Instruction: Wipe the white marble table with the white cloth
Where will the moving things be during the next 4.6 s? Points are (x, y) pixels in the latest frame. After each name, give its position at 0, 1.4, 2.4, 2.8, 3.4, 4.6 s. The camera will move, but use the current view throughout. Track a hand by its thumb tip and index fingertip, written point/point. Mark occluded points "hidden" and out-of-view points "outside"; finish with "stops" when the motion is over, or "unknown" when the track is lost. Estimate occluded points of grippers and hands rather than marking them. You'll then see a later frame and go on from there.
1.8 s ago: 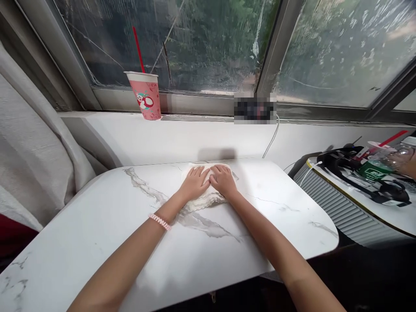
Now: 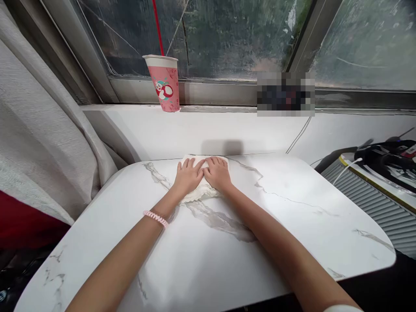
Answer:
white cloth: (202, 179) (182, 193) (137, 274) (135, 197) (141, 175) outside
left hand: (201, 170)/(203, 161) (180, 185)/(181, 173) (133, 249)/(144, 224) (131, 183)/(141, 180) (138, 161)/(145, 159) (96, 293)/(104, 252)
right hand: (207, 168)/(204, 163) (186, 182)/(187, 172) (138, 252)/(145, 222) (135, 187)/(141, 180) (143, 164)/(146, 161) (100, 303)/(105, 261)

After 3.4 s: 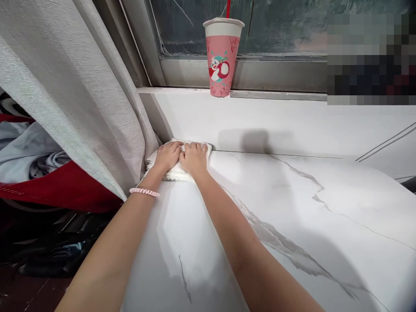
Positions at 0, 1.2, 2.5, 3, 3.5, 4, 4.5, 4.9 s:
white cloth: (180, 162) (150, 309) (219, 163) (229, 185) (269, 299) (266, 239) (255, 171) (255, 166)
left hand: (178, 147)/(184, 146) (148, 279)/(153, 238) (221, 149)/(219, 145) (228, 172)/(223, 163) (266, 274)/(269, 233) (265, 218)/(261, 196) (257, 159)/(257, 152) (258, 155)/(256, 149)
right hand: (184, 151)/(185, 148) (153, 295)/(155, 250) (223, 153)/(220, 147) (233, 176)/(227, 167) (275, 282)/(258, 239) (271, 218)/(260, 198) (261, 160)/(255, 153) (261, 156)/(255, 150)

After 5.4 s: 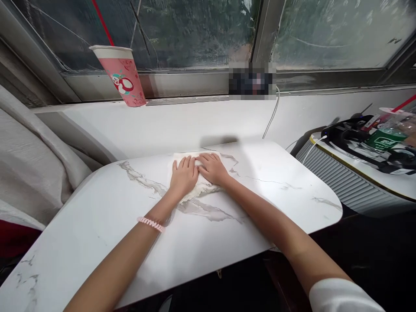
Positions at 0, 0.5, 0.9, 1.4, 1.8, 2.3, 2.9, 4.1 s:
white cloth: (198, 178) (211, 214) (230, 238) (222, 195) (216, 169) (213, 158) (213, 159) (234, 215)
left hand: (195, 167)/(195, 158) (208, 199)/(206, 184) (227, 223)/(223, 200) (221, 184)/(217, 170) (215, 159)/(213, 152) (212, 147)/(211, 144) (213, 150)/(212, 143) (236, 203)/(232, 184)
right hand: (200, 166)/(195, 160) (213, 198)/(206, 186) (232, 218)/(221, 200) (225, 181)/(217, 172) (218, 157)/(215, 151) (216, 146)/(214, 140) (217, 148)/(216, 142) (238, 198)/(231, 183)

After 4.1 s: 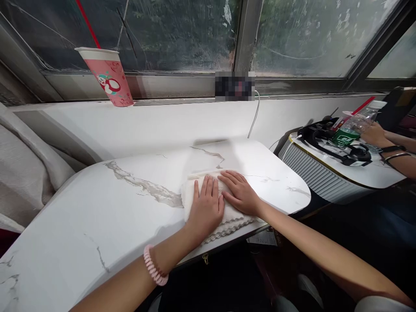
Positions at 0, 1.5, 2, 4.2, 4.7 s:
white cloth: (219, 206) (234, 219) (227, 174) (250, 196) (248, 187)
left hand: (221, 195)/(217, 179) (236, 208)/(235, 187) (229, 165)/(228, 155) (253, 188)/(245, 173) (250, 189)/(244, 173)
right hand: (223, 191)/(216, 178) (238, 199)/(232, 181) (228, 161)/(225, 153) unknown

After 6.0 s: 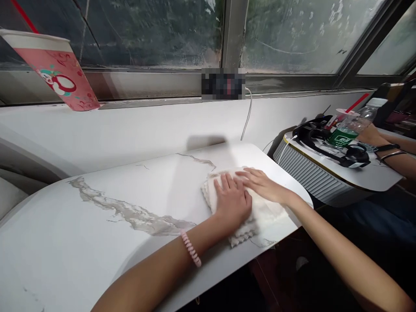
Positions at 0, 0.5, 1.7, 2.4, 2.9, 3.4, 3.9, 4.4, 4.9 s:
white cloth: (242, 205) (229, 173) (217, 160) (226, 181) (256, 234) (243, 217) (210, 172) (203, 160) (204, 170)
left hand: (246, 192)/(236, 178) (232, 161)/(225, 155) (219, 147)/(215, 144) (229, 171)/(222, 161) (259, 221)/(247, 198) (246, 204)/(237, 185) (210, 160)/(208, 154) (203, 150)/(202, 145) (205, 159)/(202, 152)
right hand: (240, 181)/(234, 175) (233, 154)/(228, 151) (222, 142)/(216, 142) (230, 162)/(223, 160) (257, 205)/(248, 196) (245, 189)/(238, 185) (212, 153)/(208, 153) (206, 144)/(204, 144) (209, 153)/(203, 150)

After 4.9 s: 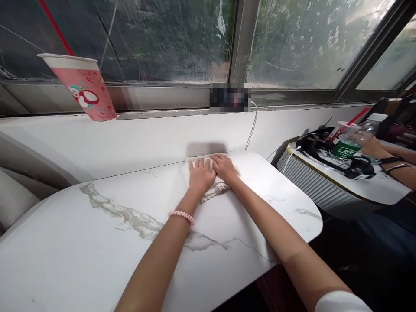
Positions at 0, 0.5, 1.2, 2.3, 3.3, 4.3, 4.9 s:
white cloth: (210, 179) (223, 256) (218, 258) (189, 211) (179, 175) outside (141, 196)
left hand: (212, 168)/(209, 161) (224, 236)/(220, 210) (212, 239)/(210, 213) (186, 195)/(187, 184) (174, 161)/(178, 158) (148, 297)/(155, 257) (139, 183)/(146, 176)
right hand: (215, 161)/(209, 158) (224, 222)/(216, 202) (213, 235)/(205, 215) (191, 191)/(184, 185) (181, 161)/(179, 159) (155, 294)/(149, 258) (141, 184)/(144, 177)

